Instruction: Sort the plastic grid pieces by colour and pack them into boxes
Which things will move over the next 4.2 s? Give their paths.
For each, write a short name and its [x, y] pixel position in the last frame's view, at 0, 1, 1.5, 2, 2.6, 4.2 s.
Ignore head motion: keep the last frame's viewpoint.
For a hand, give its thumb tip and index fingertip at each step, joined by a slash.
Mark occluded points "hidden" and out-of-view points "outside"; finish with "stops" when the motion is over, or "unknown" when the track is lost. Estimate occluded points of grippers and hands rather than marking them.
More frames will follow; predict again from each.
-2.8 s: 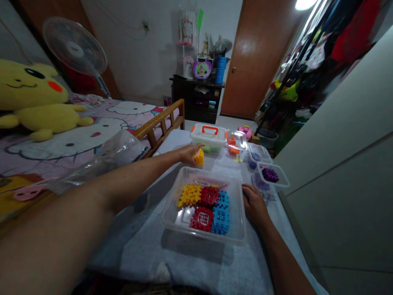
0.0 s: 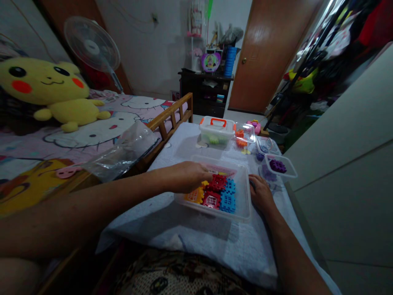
clear open plastic box: [215, 189] [213, 190] [214, 190] [215, 191] [214, 190] [191, 170]
stack of yellow grid pieces: [195, 195] [194, 195] [193, 195] [194, 196] [193, 196] [187, 153]
stack of yellow grid pieces: [204, 184] [199, 178] [197, 177] [198, 178] [197, 179] [195, 159]
bunch of red grid pieces: [215, 192] [215, 191] [213, 191] [214, 191] [214, 191] [186, 171]
bunch of blue grid pieces: [228, 196] [229, 197] [228, 196] [229, 196] [228, 196] [183, 182]
left hand: [199, 182]/[207, 186] [190, 168]/[192, 165] [195, 171]/[198, 167] unknown
right hand: [249, 185]/[245, 180] [248, 183]/[242, 178] [239, 186]/[233, 187] [237, 188]/[231, 185] [234, 190]/[229, 184] [213, 200]/[207, 198]

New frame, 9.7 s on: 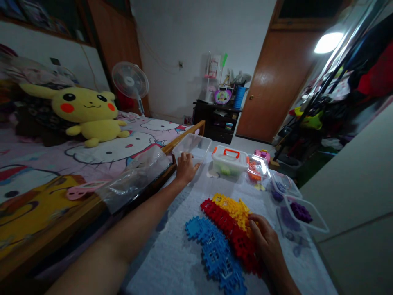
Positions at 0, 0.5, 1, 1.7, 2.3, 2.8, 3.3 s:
clear open plastic box: [192, 152] [200, 148] stops
lidded box with orange handle: [229, 163] [229, 163] [229, 163] [229, 163] [231, 161] [229, 172] [222, 182]
left hand: [199, 164]/[194, 159] [205, 155]/[201, 150] [206, 153]/[202, 148] [205, 154]/[201, 144] [218, 155]/[217, 156] [211, 166]/[210, 166] [203, 169]/[199, 175]
right hand: [251, 222]/[247, 220] [251, 222]/[247, 221] [251, 222]/[247, 222] [251, 223]/[247, 222] [251, 223]/[247, 222] [258, 224]/[251, 220] [250, 180]/[248, 181]

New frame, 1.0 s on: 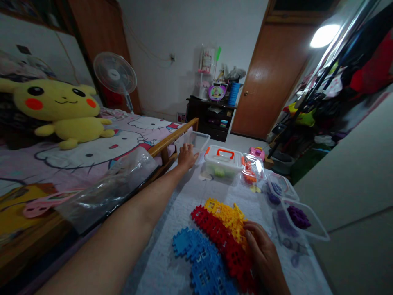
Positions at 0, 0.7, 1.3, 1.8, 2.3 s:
lidded box with orange handle: [223, 163] [223, 163] [224, 163] [221, 177] [213, 187]
left hand: [198, 154]/[193, 148] [197, 155]/[192, 144] [211, 155]/[209, 157] [203, 169]/[202, 169] [194, 173]/[190, 179]
right hand: [246, 232]/[242, 231] [246, 233]/[242, 231] [246, 233]/[242, 231] [254, 234]/[246, 229] [245, 185]/[243, 184]

